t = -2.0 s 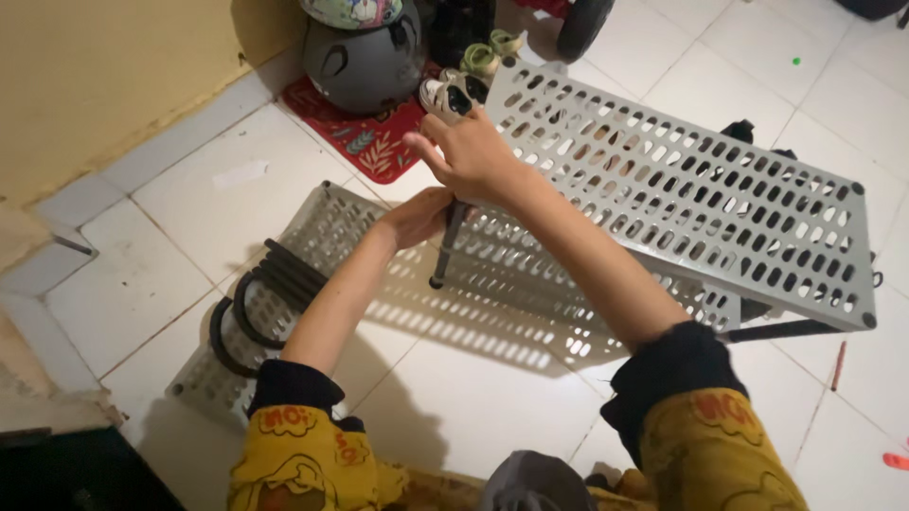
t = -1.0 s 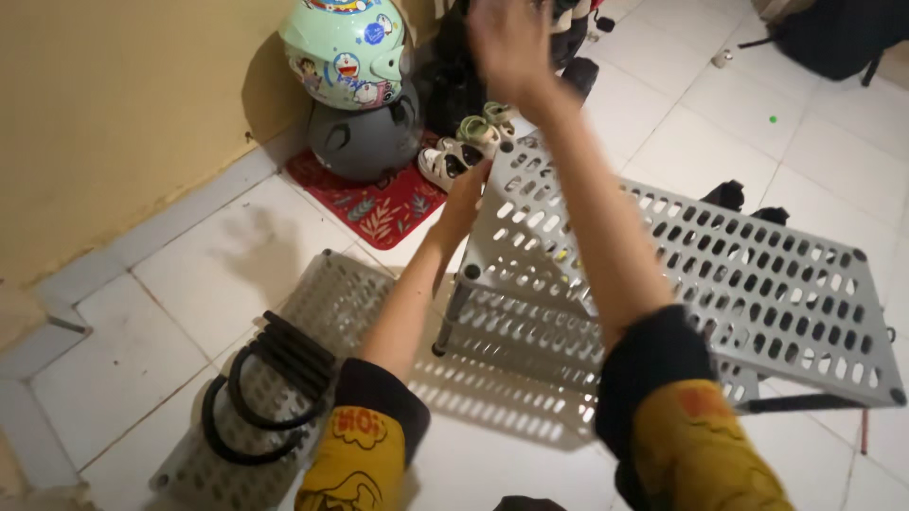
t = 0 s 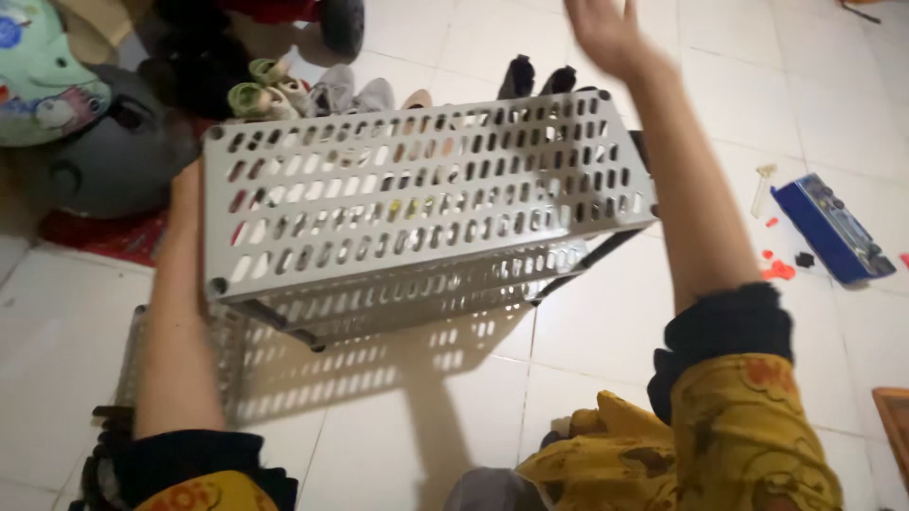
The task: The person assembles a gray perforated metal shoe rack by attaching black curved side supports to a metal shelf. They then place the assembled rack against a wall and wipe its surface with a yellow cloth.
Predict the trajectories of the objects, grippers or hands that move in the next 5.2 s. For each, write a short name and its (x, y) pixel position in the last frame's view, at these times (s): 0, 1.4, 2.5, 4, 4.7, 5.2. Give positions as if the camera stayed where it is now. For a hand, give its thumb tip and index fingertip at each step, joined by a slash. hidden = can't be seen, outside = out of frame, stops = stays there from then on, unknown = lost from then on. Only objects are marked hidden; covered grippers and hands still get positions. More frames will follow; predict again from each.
black curved support: outside outside outside (215, 459) (233, 444) (200, 476)
black curved support: outside outside outside (236, 459) (246, 445) (210, 470)
straight black tube: (162, 413) (162, 413) (160, 420) (276, 340) (271, 343) (204, 381)
straight black tube: (159, 428) (159, 428) (149, 438) (265, 351) (260, 354) (260, 360)
straight black tube: (155, 443) (155, 443) (146, 451) (265, 355) (260, 357) (261, 364)
straight black tube: (151, 456) (151, 456) (146, 460) (275, 354) (271, 354) hidden
left hand: (257, 155)/(249, 136) outside outside (251, 437)/(223, 415) (246, 427)/(233, 403) (194, 367)/(182, 355)

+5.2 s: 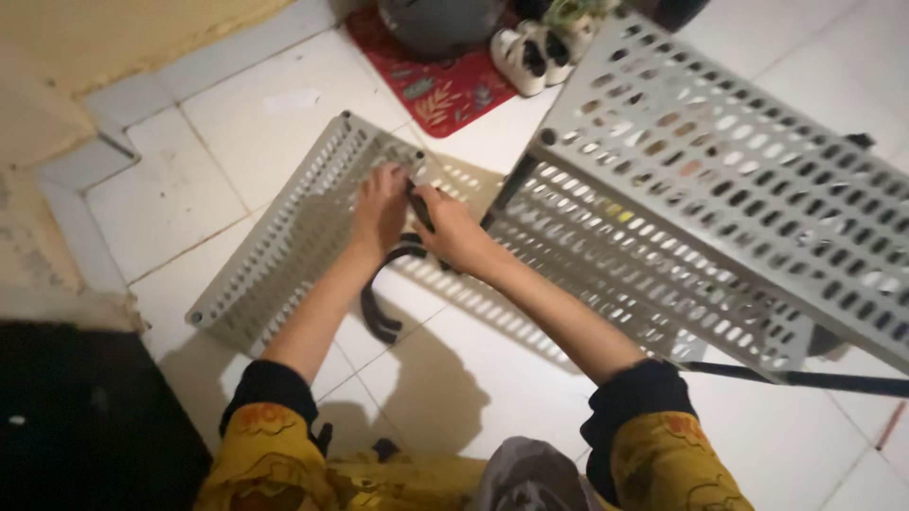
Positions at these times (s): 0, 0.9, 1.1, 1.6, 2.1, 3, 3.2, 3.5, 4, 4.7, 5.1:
straight black tube: (420, 209) outside outside outside outside outside stops
straight black tube: (441, 226) (481, 242) (481, 242) (481, 242) (481, 242) (481, 242) (455, 214) (460, 258) (514, 162) hidden outside
straight black tube: (435, 230) (467, 248) (467, 248) (467, 248) (467, 248) (467, 248) (441, 221) (458, 191) (514, 90) hidden outside
straight black tube: hidden hidden hidden (458, 244) (458, 244) (458, 244) (431, 219) (447, 186) (510, 61) hidden hidden
left hand: (407, 193)/(407, 179) (623, 50)/outside (628, 62)/(596, 13) (632, 64)/(606, 18) (629, 61)/(606, 14) (438, 205)/(441, 197) (454, 236)/(459, 220) (458, 236)/(462, 220) (440, 169)/(435, 144) outside (562, 20)/(537, 30)
right hand: (422, 222)/(418, 193) outside outside outside outside unknown

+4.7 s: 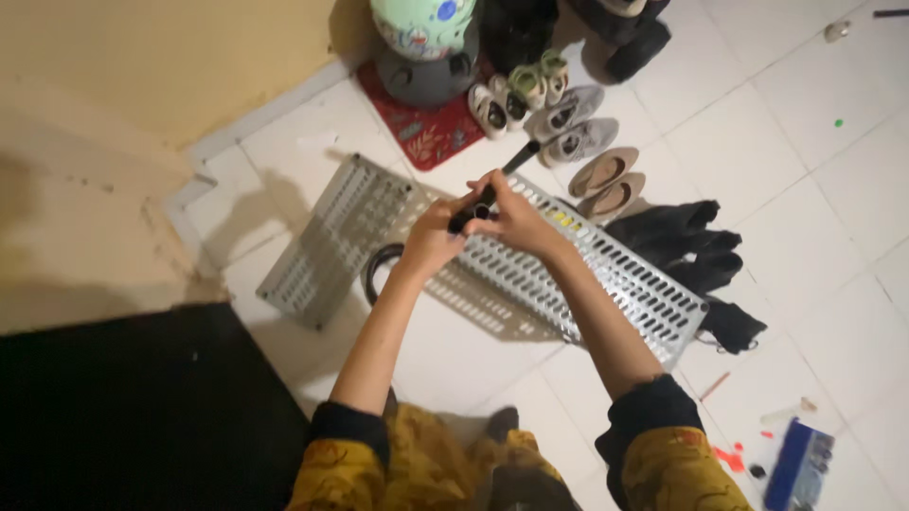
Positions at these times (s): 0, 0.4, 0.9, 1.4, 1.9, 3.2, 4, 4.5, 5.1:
straight black tube: (479, 203) (475, 225) (461, 229) (458, 237) (462, 250) stops
straight black tube: (463, 219) (436, 216) (429, 217) (417, 206) (547, 222) (728, 307) (717, 306) stops
straight black tube: (457, 224) (427, 230) (420, 230) (407, 220) (529, 239) (677, 312) (707, 378) (714, 390) (701, 396)
left hand: (465, 224)/(476, 194) (445, 223)/(438, 217) (440, 226)/(437, 221) (436, 215)/(429, 205) (546, 259)/(515, 246) (678, 311)/(679, 305) (681, 382)/(682, 361) (697, 393)/(702, 375) (655, 393)/(668, 367)
right hand: (464, 224)/(479, 187) (480, 217)/(490, 207) (465, 224)/(475, 213) (448, 242)/(458, 236) (553, 252)/(551, 212) (734, 310)/(745, 307) (732, 393)/(730, 367) (738, 403)/(737, 385) (708, 409)/(714, 398)

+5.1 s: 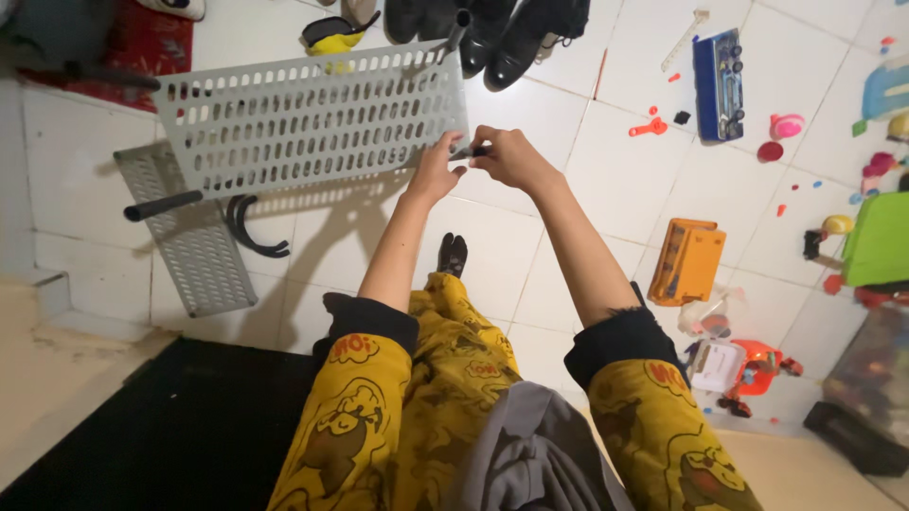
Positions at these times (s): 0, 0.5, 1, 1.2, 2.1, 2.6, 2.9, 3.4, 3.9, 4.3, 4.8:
gray perforated shelf panel: (185, 231) (185, 231) (185, 231) (185, 231) (145, 241) outside (41, 188) (306, 112) (307, 83) (303, 92) (301, 99)
left hand: (465, 168)/(459, 137) (276, 221)/(278, 218) (157, 332)/(160, 328) (192, 325)/(196, 321) (194, 326)/(194, 332) outside outside (66, 122)/(67, 101) (72, 64)/(71, 50) (64, 74)/(62, 59) (63, 82)/(58, 63)
right hand: (477, 162)/(479, 147) (307, 195)/(307, 167) (153, 239)/(163, 228) (172, 205)/(182, 197) (153, 189)/(160, 166) (13, 72)/(46, 60) (211, 41)/(260, 43) outside/(496, 15) outside/(503, 17) (507, 10)/(498, 17) (507, 28)/(496, 36)

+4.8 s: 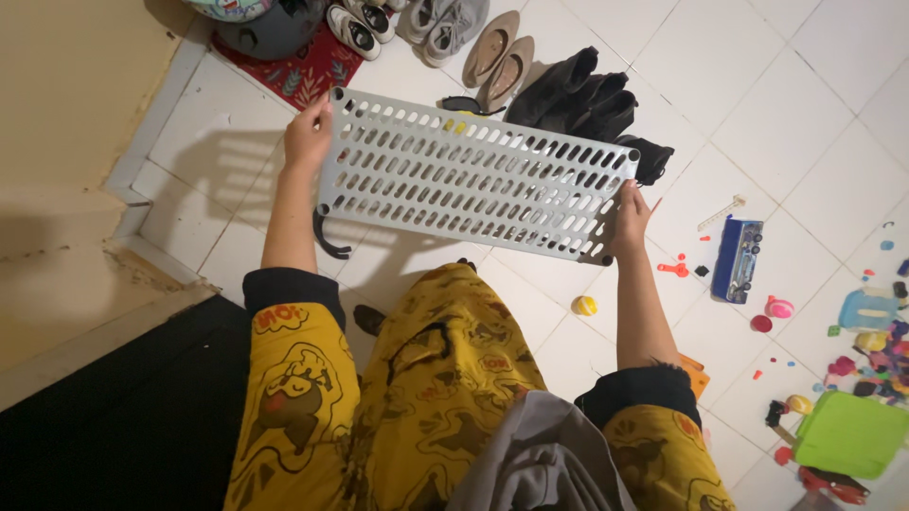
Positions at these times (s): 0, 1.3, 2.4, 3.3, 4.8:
gray perforated shelf panel: (476, 176) (468, 183) (457, 186) (460, 184) (455, 179)
left hand: (330, 107)/(328, 92) (329, 107)/(325, 93) (580, 166)/(580, 158) (580, 164)/(579, 156) (573, 267)/(606, 255)
right hand: (630, 184)/(616, 183) (631, 182)/(625, 171) (593, 186)/(593, 161) (605, 179)/(603, 159) (577, 259)/(569, 246)

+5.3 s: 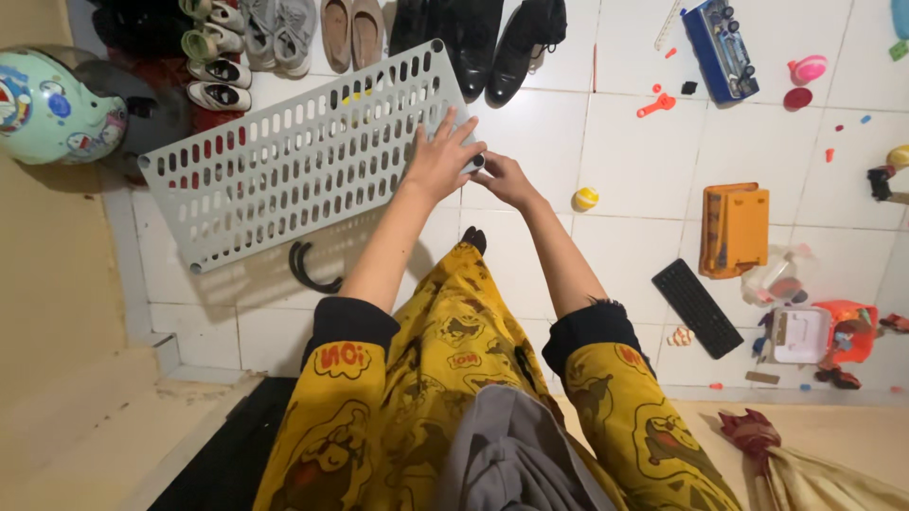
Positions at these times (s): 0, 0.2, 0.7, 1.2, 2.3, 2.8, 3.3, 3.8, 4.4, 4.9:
gray perforated shelf panel: (310, 156) (311, 155) (306, 157) (297, 163) (329, 141) (352, 116) stops
black curved support: (297, 274) (297, 274) (297, 274) (297, 274) (297, 274) (297, 274) (297, 274) (306, 271) (226, 287) (140, 291)
black curved support: (304, 270) (304, 270) (304, 270) (304, 270) (304, 270) (304, 270) (304, 270) (297, 270) (217, 280) (188, 192)
left hand: (467, 178)/(482, 145) (464, 181)/(481, 148) (464, 182)/(478, 140) (224, 285)/(193, 274) (242, 253)/(191, 250) (270, 271)/(218, 253) (290, 315)/(274, 314) (333, 273)/(323, 286) (251, 291)/(246, 305) (186, 291)/(188, 298)
right hand: (472, 176)/(470, 163) (474, 175)/(474, 162) (488, 165)/(491, 130) (299, 174)/(276, 150) (236, 260)/(204, 259) (224, 259)/(205, 256) (254, 291)/(242, 284) (290, 258)/(282, 257) (214, 307)/(216, 291) (173, 222)/(172, 185)

